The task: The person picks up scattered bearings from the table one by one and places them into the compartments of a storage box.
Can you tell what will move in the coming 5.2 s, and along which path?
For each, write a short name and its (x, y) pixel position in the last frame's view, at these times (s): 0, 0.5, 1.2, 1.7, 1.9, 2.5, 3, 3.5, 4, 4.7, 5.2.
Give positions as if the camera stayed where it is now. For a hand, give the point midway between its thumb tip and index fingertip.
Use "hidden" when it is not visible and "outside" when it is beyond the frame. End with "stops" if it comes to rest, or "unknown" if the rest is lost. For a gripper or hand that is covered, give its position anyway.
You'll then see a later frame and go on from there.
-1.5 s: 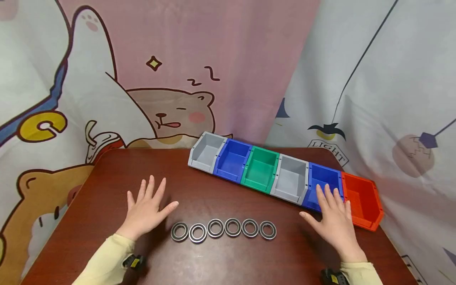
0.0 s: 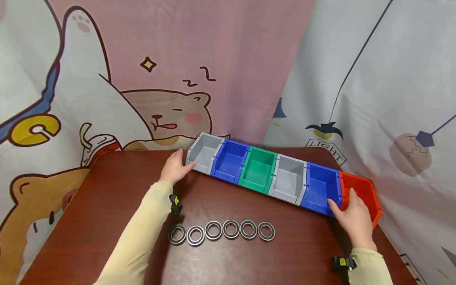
row of joined multicolored storage bins: (274, 175) (273, 175) (273, 175) (272, 176) (268, 175) (241, 170) (227, 181) (223, 186) stops
left hand: (190, 156) (194, 154) (192, 158) (182, 159) (173, 157) (131, 171) (119, 189) (117, 197) (115, 202) (119, 190) (126, 184)
right hand: (345, 195) (341, 193) (345, 196) (345, 194) (341, 191) (316, 175) (298, 180) (292, 184) (290, 186) (291, 185) (281, 195)

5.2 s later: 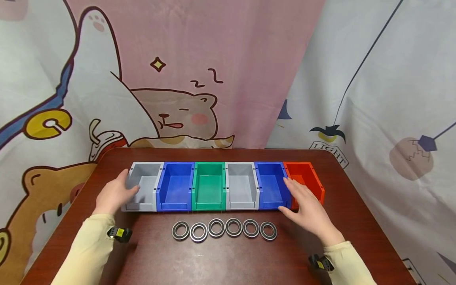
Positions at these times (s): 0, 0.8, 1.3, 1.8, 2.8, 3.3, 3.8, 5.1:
steel ring bearing: (268, 230) (268, 230) (268, 230) (269, 231) (308, 190) (305, 181) (297, 185) (298, 187)
right hand: (285, 195) (271, 223) (267, 231) (266, 232) (309, 190) (305, 181) (296, 186) (306, 179)

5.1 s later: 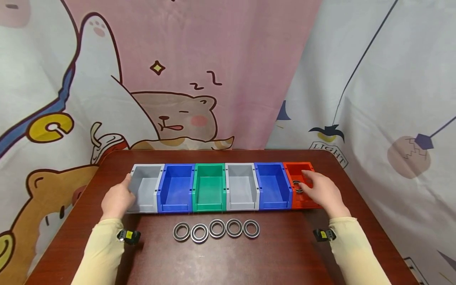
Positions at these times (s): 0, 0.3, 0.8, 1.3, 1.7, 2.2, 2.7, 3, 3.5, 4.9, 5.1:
steel ring bearing: (252, 229) (252, 229) (252, 229) (252, 229) (252, 229) (251, 229) (253, 228) (259, 223) (272, 202) (268, 185) (268, 185)
right hand: (305, 179) (302, 180) (276, 198) (257, 221) (251, 230) (250, 231) (252, 230) (257, 224) (271, 204) (269, 185) (268, 185)

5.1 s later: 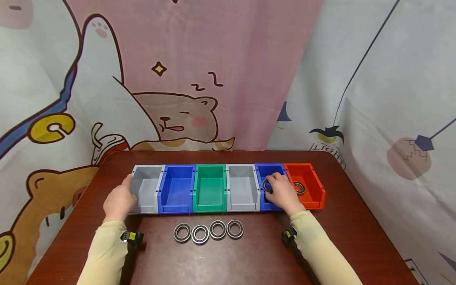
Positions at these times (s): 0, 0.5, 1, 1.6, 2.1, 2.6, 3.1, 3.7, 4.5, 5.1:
steel ring bearing: (235, 230) (235, 230) (235, 230) (235, 230) (235, 230) (235, 230) (235, 230) (234, 230) (237, 226) (241, 200)
right hand: (269, 186) (267, 188) (268, 189) (270, 190) (259, 199) (241, 222) (232, 232) (232, 231) (234, 227) (240, 201)

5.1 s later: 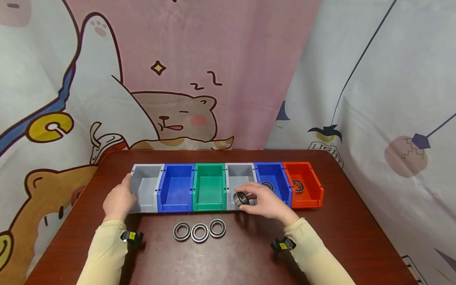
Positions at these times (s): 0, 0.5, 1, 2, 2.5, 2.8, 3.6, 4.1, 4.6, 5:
steel ring bearing: (241, 199) (242, 187) (238, 188) stops
right hand: (239, 200) (240, 188) (236, 188) (238, 191) (237, 190) (235, 189) (264, 180) (303, 173) (321, 174) (320, 177)

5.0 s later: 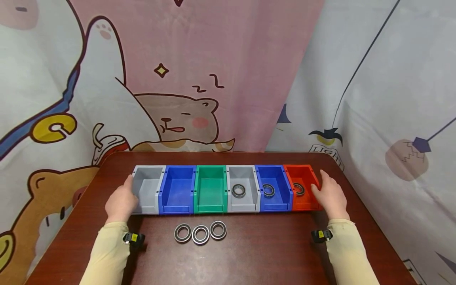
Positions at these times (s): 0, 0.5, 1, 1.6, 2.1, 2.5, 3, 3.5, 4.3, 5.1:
steel ring bearing: (218, 230) (218, 230) (218, 230) (218, 230) (218, 230) (218, 230) (218, 230) (218, 230) (219, 231) (216, 197)
left hand: (131, 188) (131, 188) (131, 187) (143, 186) (174, 199) (205, 216) (221, 228) (225, 230) (223, 233) (222, 199)

